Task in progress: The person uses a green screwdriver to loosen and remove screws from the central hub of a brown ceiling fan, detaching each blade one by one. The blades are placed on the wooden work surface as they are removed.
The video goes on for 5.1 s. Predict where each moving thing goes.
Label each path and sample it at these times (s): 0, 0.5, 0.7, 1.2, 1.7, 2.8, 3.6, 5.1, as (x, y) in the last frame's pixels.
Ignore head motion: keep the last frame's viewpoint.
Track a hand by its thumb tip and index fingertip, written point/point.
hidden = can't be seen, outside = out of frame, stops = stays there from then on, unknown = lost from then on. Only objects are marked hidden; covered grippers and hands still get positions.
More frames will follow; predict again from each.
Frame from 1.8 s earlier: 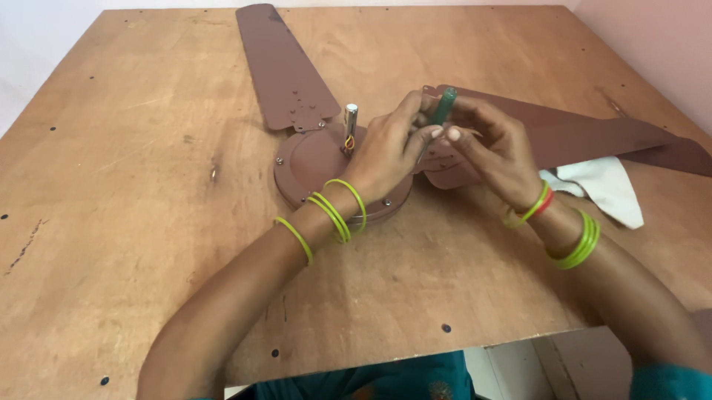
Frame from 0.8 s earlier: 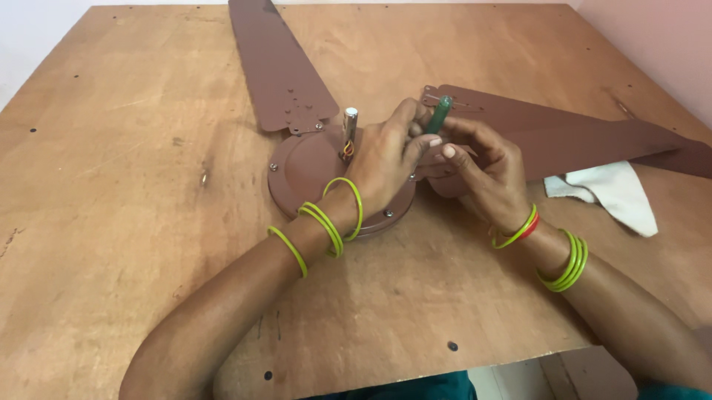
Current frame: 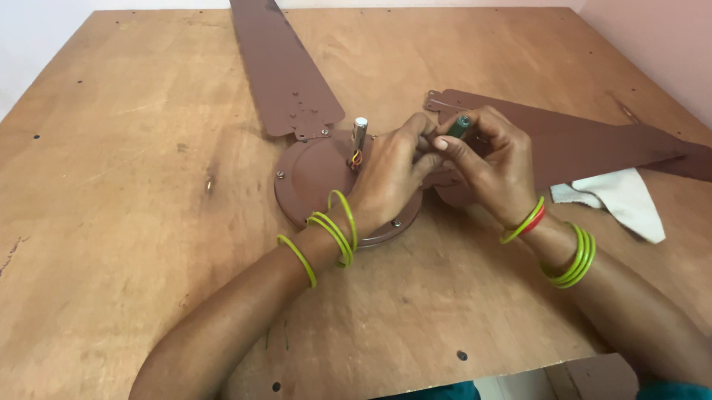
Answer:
left hand: (438, 155)/(433, 137) (441, 154)/(441, 126) (442, 155)/(443, 133) (441, 159)/(439, 146) (448, 168)/(436, 148) (445, 156)/(446, 148) stops
right hand: (438, 139)/(444, 133) (446, 135)/(439, 128) (445, 139)/(434, 133) (439, 132)/(440, 114) (452, 139)/(438, 127) (460, 128)/(457, 117) (459, 132)/(449, 124) (466, 126)/(454, 110)

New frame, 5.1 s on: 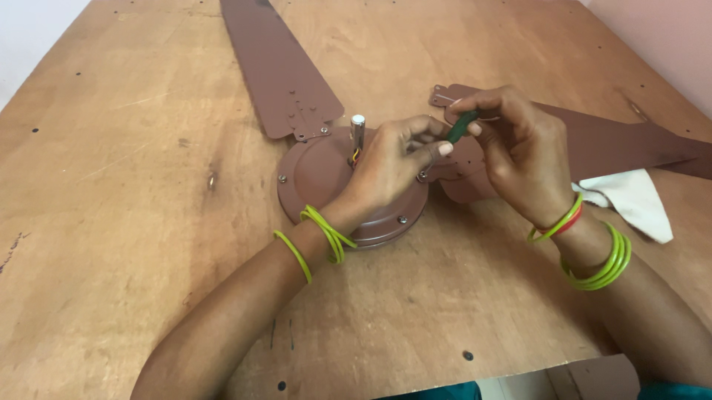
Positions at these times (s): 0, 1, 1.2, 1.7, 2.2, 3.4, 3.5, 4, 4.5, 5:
right hand: (475, 120)/(463, 104) (458, 123)/(472, 101) (468, 117)/(470, 103) (453, 124)/(465, 101) (453, 130)/(457, 96) (456, 128)/(456, 97) (453, 129)/(461, 97) (457, 129)/(461, 94) (463, 123)/(451, 95) (473, 120)/(454, 100)

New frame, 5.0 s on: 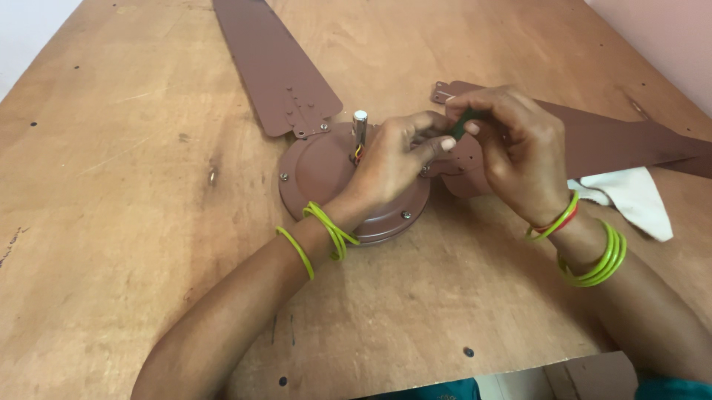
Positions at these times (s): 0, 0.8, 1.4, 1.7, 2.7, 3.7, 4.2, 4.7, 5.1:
green screwdriver: (454, 134) (452, 132) (454, 129) (454, 131) (453, 132) (454, 132) (448, 127) (430, 115) (427, 116)
small silver screw: (427, 168) (426, 169) (426, 167) (426, 166) (426, 167) (426, 169) (426, 170) (427, 168) (449, 139)
left hand: (450, 142)/(453, 131) (455, 150)/(451, 136) (456, 144)/(454, 130) (455, 141)/(458, 131) (456, 146)/(447, 131) (457, 150)/(449, 133) (452, 137)/(446, 125) (436, 122)/(424, 111) (434, 122)/(423, 111)
right hand: (475, 119)/(456, 98) (457, 127)/(463, 85) (455, 128)/(463, 88) (470, 121)/(458, 87) (466, 124)/(457, 89) (457, 127)/(462, 90) (469, 121)/(474, 81) (426, 175)/(429, 154) (458, 141)/(444, 127)

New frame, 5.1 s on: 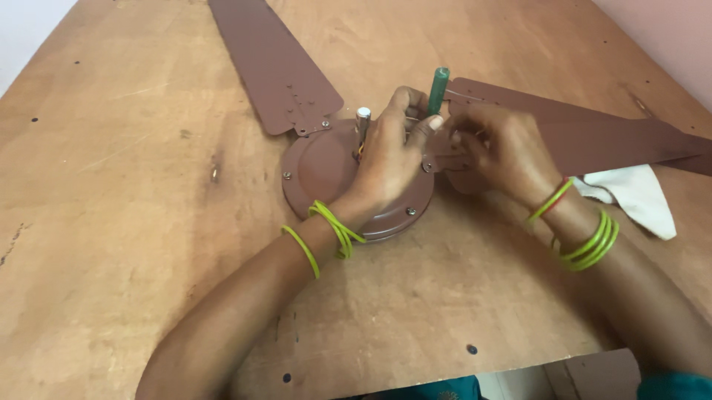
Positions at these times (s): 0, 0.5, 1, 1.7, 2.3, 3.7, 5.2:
green screwdriver: (433, 112) (434, 115) (438, 119) (435, 119) (435, 119) (411, 151) (432, 129)
round brown fan motor hub: (358, 179) (358, 179) (358, 179) (358, 179) (358, 179) (364, 194) (351, 178)
brown fan blade: (568, 148) (568, 148) (566, 152) (572, 119) (573, 117) (562, 103) (562, 103)
brown fan blade: (271, 60) (271, 60) (271, 60) (271, 60) (271, 60) (471, 89) (563, 133)
left hand: (439, 118)/(428, 107) (440, 120)/(428, 112) (443, 123)/(431, 118) (439, 127)/(427, 118) (440, 126)/(427, 117) (413, 162)/(416, 150) (438, 135)/(436, 124)
right hand: (463, 137)/(450, 123) (450, 98)/(447, 89) (469, 207)/(456, 157) (483, 119)/(464, 91) (457, 129)/(456, 92) (436, 204)/(440, 201) (461, 190)/(462, 158)

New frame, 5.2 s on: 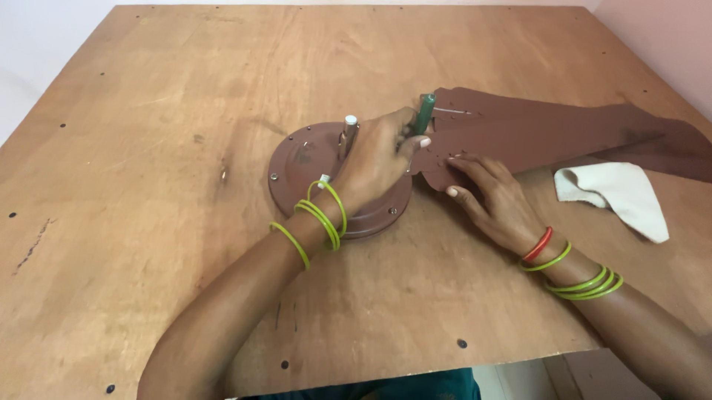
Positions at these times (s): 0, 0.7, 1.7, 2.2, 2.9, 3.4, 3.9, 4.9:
green screwdriver: (419, 131) (426, 130) (432, 133) (432, 132) (431, 136) (434, 134) (437, 135) (429, 131)
left hand: (426, 136)/(424, 126) (428, 144)/(432, 116) stops
right hand: (451, 191)/(452, 160) (434, 122)/(433, 108) (437, 117)/(452, 106) (444, 124)/(441, 109) (444, 117)/(442, 108) (457, 121)/(442, 105) (451, 116)/(464, 108) (443, 121)/(436, 98)

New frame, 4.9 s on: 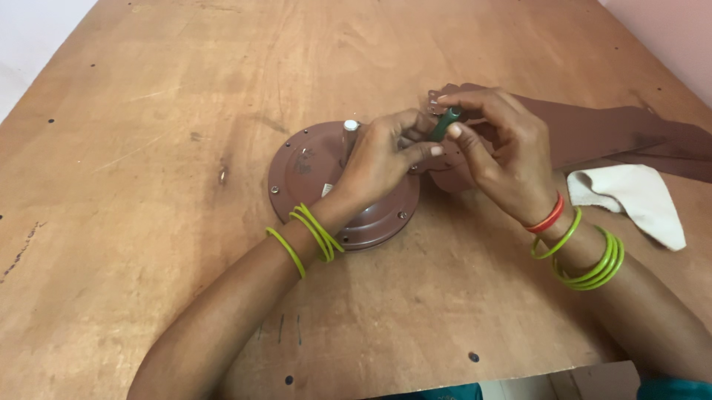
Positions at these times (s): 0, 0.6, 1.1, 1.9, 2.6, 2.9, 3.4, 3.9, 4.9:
left hand: (439, 149)/(437, 135) (442, 149)/(442, 134) (440, 149)/(443, 133) (437, 152)/(443, 126) (440, 136)/(447, 120) (436, 141)/(438, 125) (439, 141)/(442, 116) (440, 146)/(429, 134) (438, 147)/(434, 136)
right hand: (452, 126)/(446, 102) (459, 129)/(439, 106) (466, 120)/(455, 103) (467, 134)/(434, 115) (472, 105)/(450, 106) (456, 118)/(456, 89) (452, 119)/(436, 100) (454, 121)/(443, 99) (442, 128)/(442, 97)

